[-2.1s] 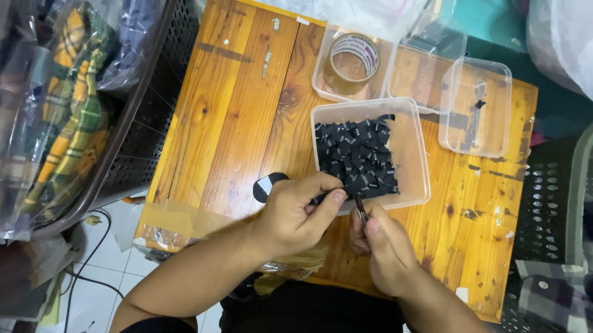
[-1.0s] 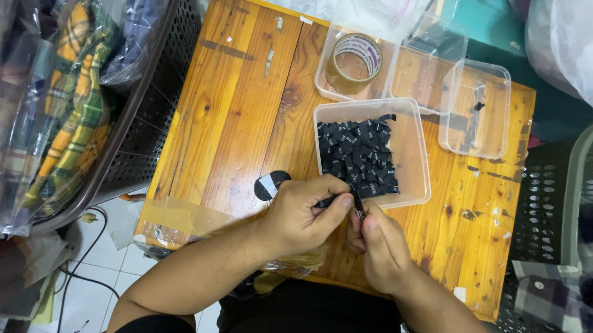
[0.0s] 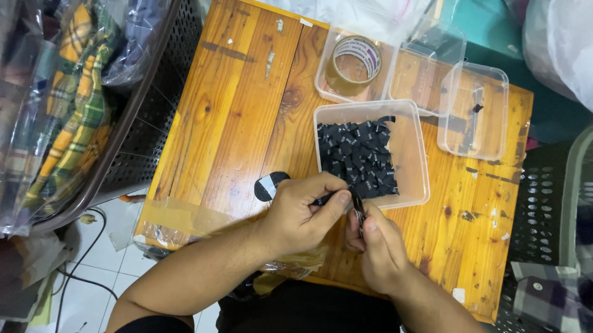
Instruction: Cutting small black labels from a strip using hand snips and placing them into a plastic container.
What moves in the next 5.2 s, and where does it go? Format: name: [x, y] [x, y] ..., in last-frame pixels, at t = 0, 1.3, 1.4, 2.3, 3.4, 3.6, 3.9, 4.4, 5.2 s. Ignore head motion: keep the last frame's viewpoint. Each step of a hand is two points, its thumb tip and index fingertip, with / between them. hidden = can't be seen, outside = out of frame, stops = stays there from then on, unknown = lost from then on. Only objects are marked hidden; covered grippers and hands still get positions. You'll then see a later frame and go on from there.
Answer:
black hand snips: [359, 208] [357, 208] [357, 208] [362, 208] [405, 205] [414, 201] [415, 195] [363, 211] [356, 209]
black label strip: [328, 197] [328, 199] [329, 199] [330, 195] [354, 209] [357, 206] [332, 197] [330, 194] [324, 204]
left hand: [346, 192]/[350, 200] [348, 196]/[349, 207] [349, 196]/[347, 207] [346, 192]/[347, 200] [354, 207]/[358, 199] [352, 206]/[354, 207] [349, 199]/[349, 206] [342, 193]/[344, 195] [344, 199]/[343, 210]
right hand: [370, 219]/[352, 237] [366, 219]/[353, 238] [366, 219]/[354, 238] [370, 215]/[353, 231] [380, 213]/[377, 220] [390, 206]/[384, 210] [418, 206]/[385, 196] [374, 221]/[358, 236] [366, 220]/[356, 240]

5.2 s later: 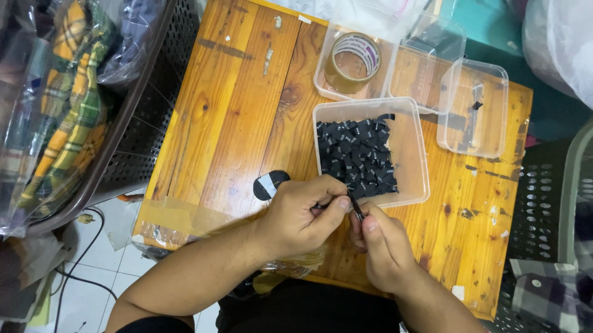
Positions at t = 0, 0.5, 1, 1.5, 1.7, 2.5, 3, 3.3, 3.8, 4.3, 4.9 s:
black hand snips: [357, 208] [357, 207] [356, 207] [355, 208] [356, 209] [358, 211] [362, 211] [391, 198] [422, 191] [422, 186] [425, 186]
black label strip: [324, 203] [324, 204] [323, 205] [322, 204] [322, 204] [323, 204] [324, 203] [329, 197] [317, 182] [357, 189] [384, 195]
left hand: [345, 198]/[344, 209] [346, 199]/[344, 207] [345, 199]/[343, 209] [346, 199]/[343, 211] [347, 199]/[343, 211] [349, 200]/[345, 212] [350, 199]/[346, 209] [350, 196]/[351, 198] [336, 174]/[347, 168] [378, 184]/[389, 159] [387, 190]/[397, 166]
right hand: [367, 219]/[357, 239] [368, 219]/[356, 240] [365, 221]/[357, 241] [365, 219]/[359, 241] [368, 220]/[356, 241] [370, 217]/[356, 237] [374, 218]/[356, 235] [397, 212]/[372, 207] [422, 209]/[413, 187] [386, 197]/[390, 174] [399, 182]/[397, 178]

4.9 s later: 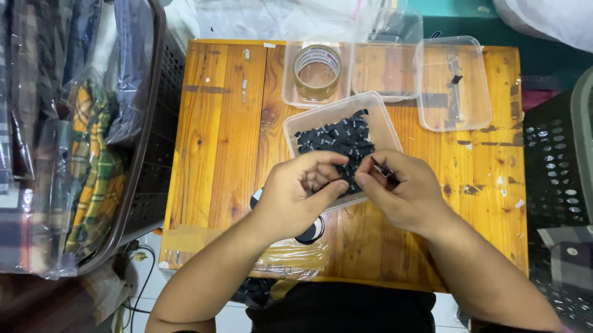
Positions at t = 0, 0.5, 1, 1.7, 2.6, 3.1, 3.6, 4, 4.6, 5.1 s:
black hand snips: [385, 173] [387, 177] [390, 181] [390, 187] [367, 193] [363, 191] stops
black label strip: [341, 190] [346, 187] [346, 193] [328, 182] [331, 185] stops
left hand: [344, 184]/[347, 161] [333, 194]/[337, 196] [340, 197]/[343, 180] [331, 189]/[338, 172] [338, 194]/[340, 171] [338, 194]/[342, 173] stops
right hand: [361, 175]/[359, 171] [365, 177]/[363, 173] [359, 183]/[358, 181] [385, 193]/[369, 184] [372, 197]/[361, 191] [367, 195]/[357, 190] stops

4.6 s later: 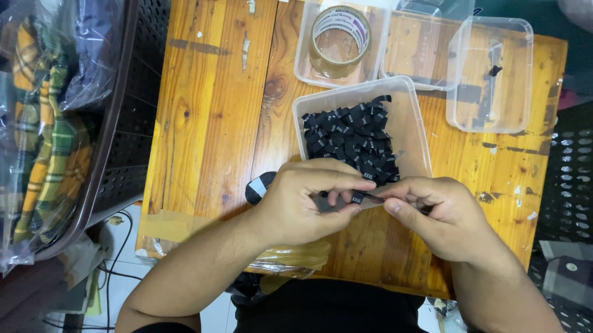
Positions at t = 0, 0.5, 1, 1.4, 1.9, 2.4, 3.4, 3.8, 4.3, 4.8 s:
black hand snips: [383, 200] [382, 200] [382, 198] [393, 195] [396, 189] [391, 192] [380, 199] stops
black label strip: [357, 197] [357, 199] [357, 200] [340, 202] [341, 201] [343, 183] [350, 194] stops
left hand: [362, 206]/[374, 183] [363, 208]/[376, 187] [362, 212]/[373, 177] [352, 193]/[360, 176] [350, 183]/[350, 181] [347, 187]/[353, 172] [352, 202]/[368, 182] [355, 205]/[369, 180] stops
right hand: [388, 204]/[377, 198] [386, 206]/[375, 199] [391, 202]/[380, 199] [401, 201]/[388, 194] [406, 195]/[392, 190] [398, 199]/[387, 194] [392, 204]/[376, 202] [387, 204]/[375, 202] stops

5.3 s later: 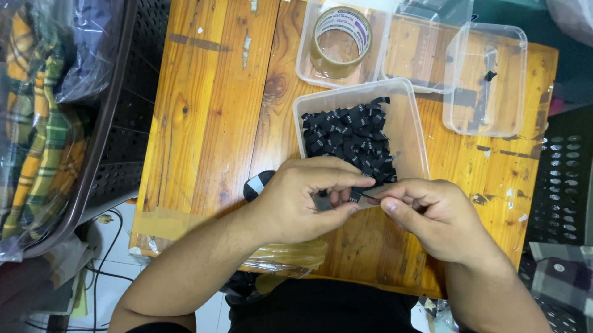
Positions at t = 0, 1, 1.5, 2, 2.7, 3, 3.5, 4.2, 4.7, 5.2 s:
black hand snips: [377, 199] [380, 197] [385, 192] [406, 195] [422, 183] [408, 176] [384, 200] [381, 200] stops
black label strip: [355, 195] [350, 187] [339, 198] [354, 200] [376, 202] [361, 200] [354, 192] [355, 198] stops
left hand: [359, 204]/[374, 181] [352, 194]/[369, 168] [345, 180]/[364, 161] [362, 202]/[366, 148] [369, 226]/[381, 192] [367, 209]/[377, 190] [359, 203]/[367, 179] [362, 207]/[369, 181] [361, 209]/[370, 184] [363, 213]/[370, 184]
right hand: [386, 206]/[375, 201] [390, 202]/[378, 199] [395, 197]/[382, 192] [385, 204]/[385, 181] [397, 185]/[394, 185] [410, 189]/[388, 179] [396, 204]/[377, 199] [387, 206]/[372, 199] stops

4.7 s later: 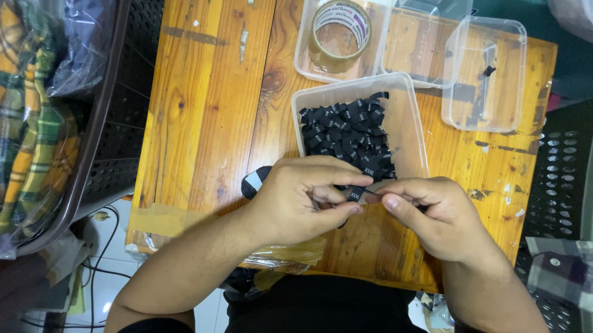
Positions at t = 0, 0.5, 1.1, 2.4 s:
black hand snips: [379, 195] [378, 195] [390, 184] [396, 194]
black label strip: [355, 194] [356, 196] [342, 191] [351, 186]
left hand: [360, 204]/[369, 179] [362, 209]/[369, 179] [352, 185]/[363, 157] [352, 191]/[366, 178]
right hand: [387, 201]/[371, 197] [383, 201]/[368, 197] [396, 191]/[382, 182] [404, 201]/[388, 195]

